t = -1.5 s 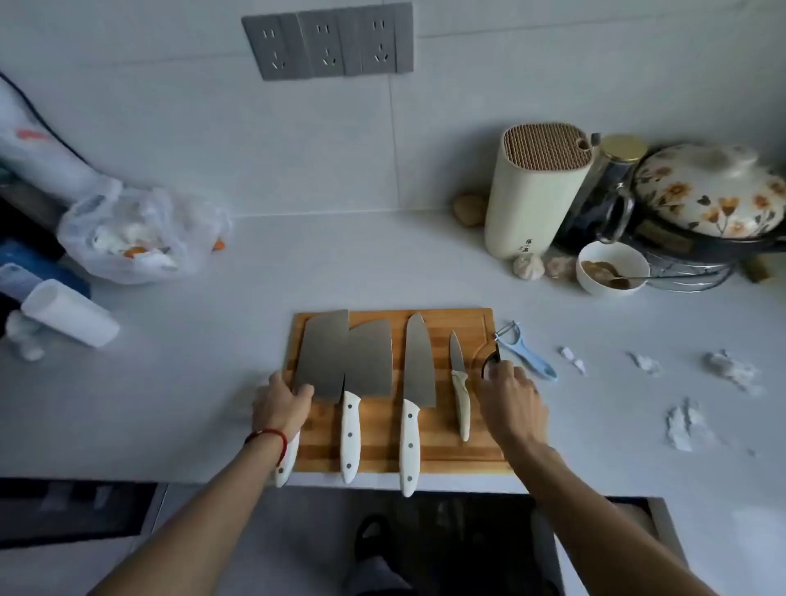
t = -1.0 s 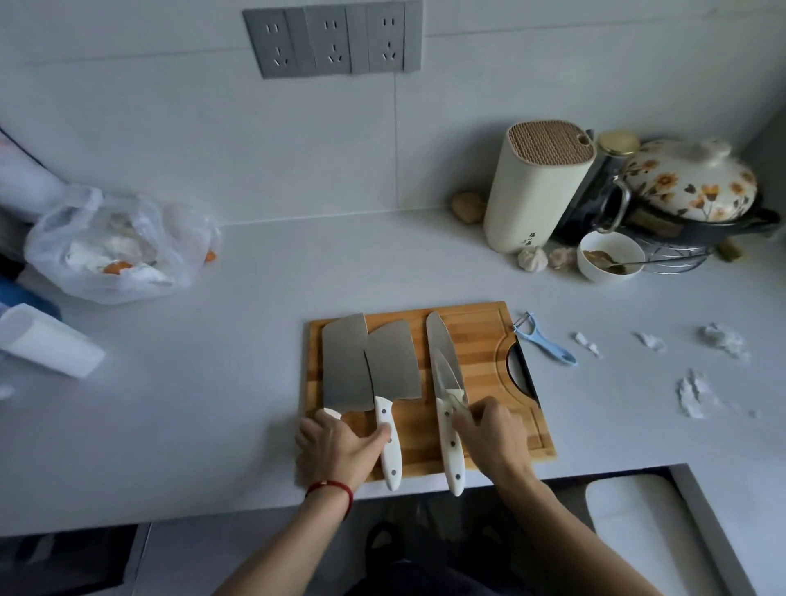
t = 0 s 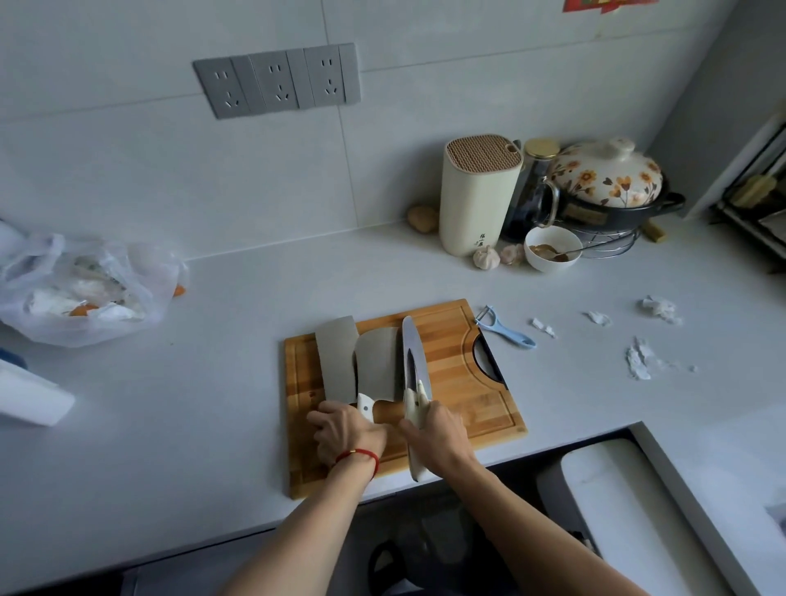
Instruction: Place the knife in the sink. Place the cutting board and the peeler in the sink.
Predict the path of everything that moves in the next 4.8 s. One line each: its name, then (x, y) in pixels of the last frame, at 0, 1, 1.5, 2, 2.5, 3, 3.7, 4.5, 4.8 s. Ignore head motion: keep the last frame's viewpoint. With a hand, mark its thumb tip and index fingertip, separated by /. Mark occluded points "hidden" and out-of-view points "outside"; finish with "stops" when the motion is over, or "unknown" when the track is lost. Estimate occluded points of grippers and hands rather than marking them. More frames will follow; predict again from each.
bunch of white-handled knives: (381, 391) (478, 390) outside outside outside outside hidden hidden hidden
light blue peeler: (505, 329) (505, 329) (505, 329) (505, 329) (505, 329) (505, 329) (505, 329) (497, 325) (461, 335)
left hand: (391, 424)/(334, 412) (503, 413)/(504, 422) outside outside outside outside outside (333, 419)/(317, 396) (319, 406)/(289, 399)
right hand: (406, 416)/(423, 414) (504, 411)/(513, 427) outside outside outside outside outside (507, 347)/(502, 329) (471, 350)/(469, 348)

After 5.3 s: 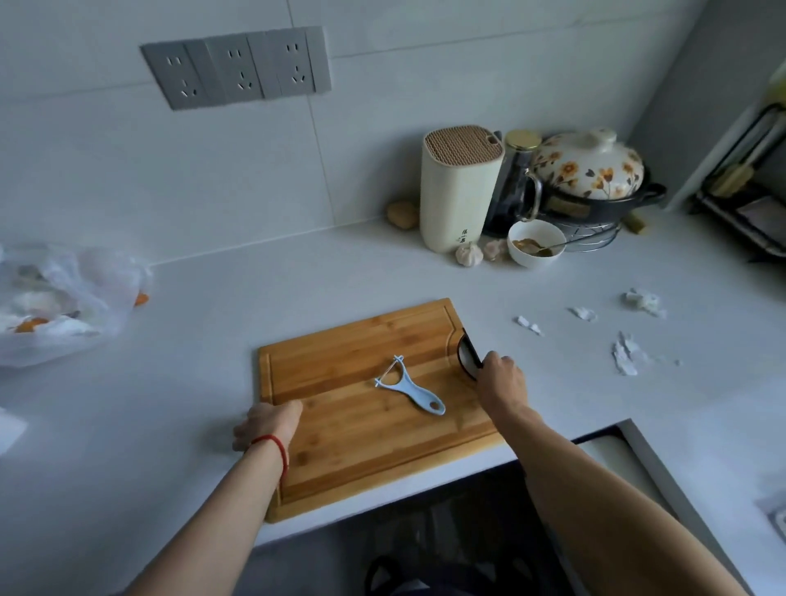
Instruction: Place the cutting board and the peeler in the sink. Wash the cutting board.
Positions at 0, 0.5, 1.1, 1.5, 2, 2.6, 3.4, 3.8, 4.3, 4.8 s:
wooden cutting board: (375, 403) (404, 425) (612, 525) outside outside outside outside outside stops
light blue peeler: (410, 388) (410, 388) (410, 388) (410, 388) outside outside outside stops
left hand: (298, 407)/(276, 421) (331, 392)/(307, 406) (544, 446)/(495, 444) outside outside outside outside outside outside outside
right hand: (498, 374)/(492, 370) (549, 432)/(538, 424) outside outside outside outside outside outside outside outside

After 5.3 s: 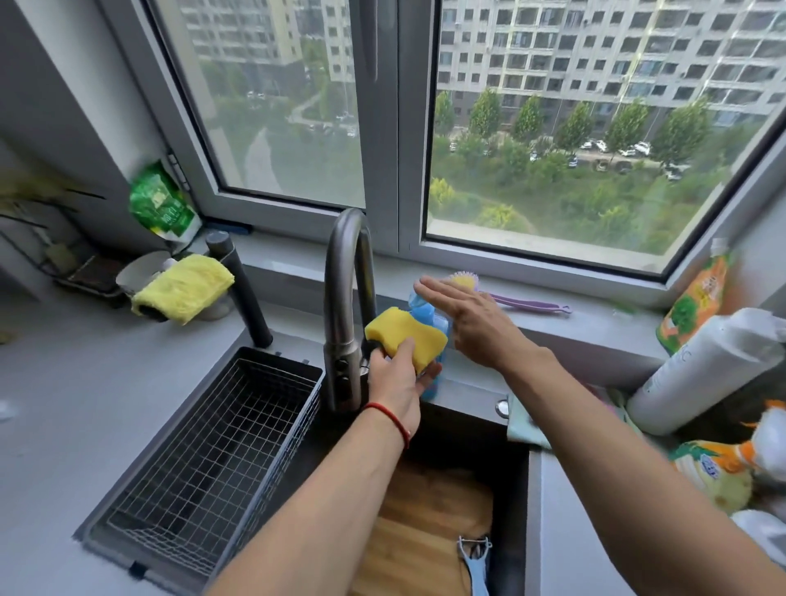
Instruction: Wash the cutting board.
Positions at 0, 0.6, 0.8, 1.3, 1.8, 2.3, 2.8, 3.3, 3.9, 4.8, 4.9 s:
yellow and green sponge: (405, 337) (407, 334) (404, 337) (402, 332) (404, 329) (393, 379) (406, 449) (412, 468) (396, 484) (404, 520) (402, 520)
metal faucet handle: (379, 376) (379, 376) (379, 376) (379, 376) (379, 376) (379, 376) (379, 376) (364, 369) stops
left hand: (413, 339)/(404, 336) (416, 340)/(399, 334) (414, 342)/(398, 336) (410, 339)/(397, 332) (410, 338)/(399, 329) (406, 392)/(407, 375) (399, 459)/(399, 456) (368, 366)/(366, 366) (361, 373)/(363, 379) (353, 375)/(351, 389) (354, 376)/(354, 388)
right hand: (463, 318)/(420, 280) (458, 331)/(413, 294) (466, 332)/(416, 292) (455, 335)/(414, 285) (452, 338)/(414, 290) (433, 433)/(406, 377) (420, 448)/(438, 409) (419, 467)/(442, 441) (401, 483)/(423, 461) (410, 514)/(429, 498) (410, 513)/(428, 497)

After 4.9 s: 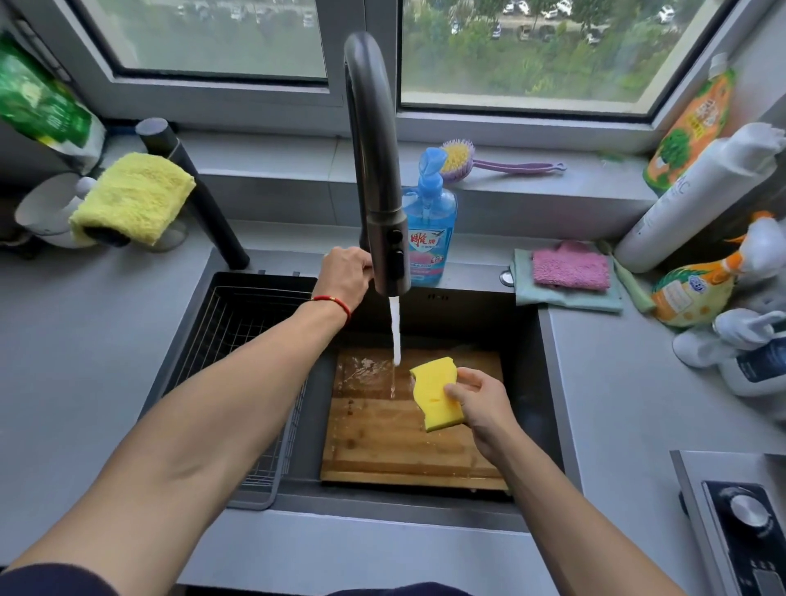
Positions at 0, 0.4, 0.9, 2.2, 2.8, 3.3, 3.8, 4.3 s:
wooden cutting board: (415, 415) (415, 415) (417, 420) (398, 410) (387, 435) (382, 430) (381, 426) (399, 425)
yellow and green sponge: (437, 393) (440, 391) (451, 426) (405, 397) (392, 363) (451, 368) (461, 359) (439, 349)
left hand: (368, 270)/(372, 282) (370, 264)/(371, 274) (358, 421)/(343, 412) (353, 375)/(352, 385) (352, 401)/(350, 408) (360, 393)/(353, 398) (355, 381)/(349, 381) (344, 373)/(348, 385)
right hand: (447, 385)/(457, 368) (449, 382)/(460, 367) (452, 422)/(457, 414) (395, 411)/(399, 393) (401, 373)/(396, 346) (461, 381)/(461, 358) (465, 372)/(467, 352) (440, 361)/(441, 340)

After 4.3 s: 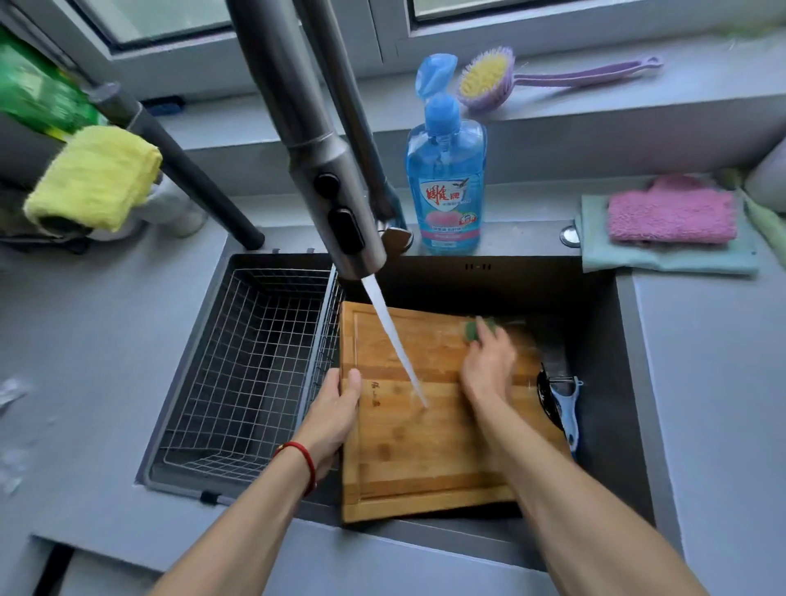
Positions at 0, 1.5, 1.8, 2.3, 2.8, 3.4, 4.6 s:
wooden cutting board: (445, 412) (437, 394) (443, 392) (445, 406) (441, 394) (437, 392) (433, 393)
yellow and green sponge: (480, 331) (357, 364) (442, 384) (413, 423) (363, 421) (539, 427) (463, 326)
left hand: (356, 365)/(365, 378) (339, 348)/(356, 354) (352, 350)/(380, 361) (357, 392)/(382, 398) (347, 362)/(368, 378) (345, 370)/(351, 389) (348, 391)/(356, 401)
right hand: (482, 345)/(483, 319) (360, 389)/(351, 352) (437, 395)/(436, 368) (406, 442)/(405, 408) (371, 448)/(353, 416) (549, 441)/(546, 429) (471, 343)/(463, 315)

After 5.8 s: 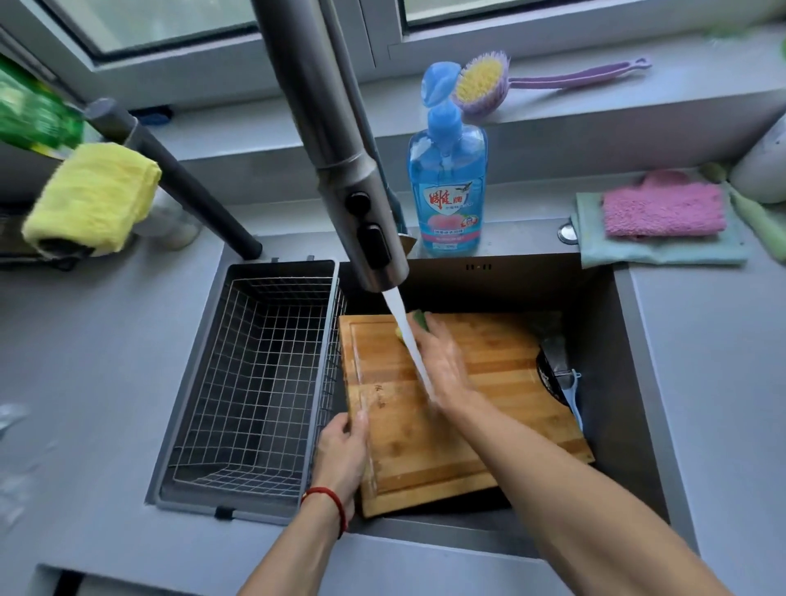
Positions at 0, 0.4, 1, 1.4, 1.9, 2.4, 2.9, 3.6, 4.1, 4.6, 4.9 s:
wooden cutting board: (457, 406) (446, 406) (442, 396) (440, 385) (434, 386) (443, 395) (451, 401) (445, 409) (411, 373) (423, 346) (388, 359)
yellow and green sponge: (414, 324) (479, 371) (442, 418) (446, 431) (519, 386) (413, 313) (398, 318) (453, 392) (482, 399) (498, 357) (516, 354)
left hand: (361, 407)/(373, 418) (353, 407)/(369, 417) (351, 389)/(369, 402) (344, 376)/(360, 389) (341, 377)/(353, 390) (350, 393)/(358, 402) (357, 412)/(365, 420) (366, 413)/(371, 416) (370, 354)/(345, 304) (387, 355)/(375, 321) (396, 375)/(408, 354)
right hand: (412, 340)/(413, 308) (494, 384)/(475, 353) (438, 435)/(423, 414) (444, 435)/(433, 413) (532, 388)/(519, 388) (417, 343)/(407, 304) (398, 348)/(395, 307) (467, 423)/(452, 380) (485, 469)/(470, 371) (484, 399)/(463, 343) (501, 398)/(476, 347)

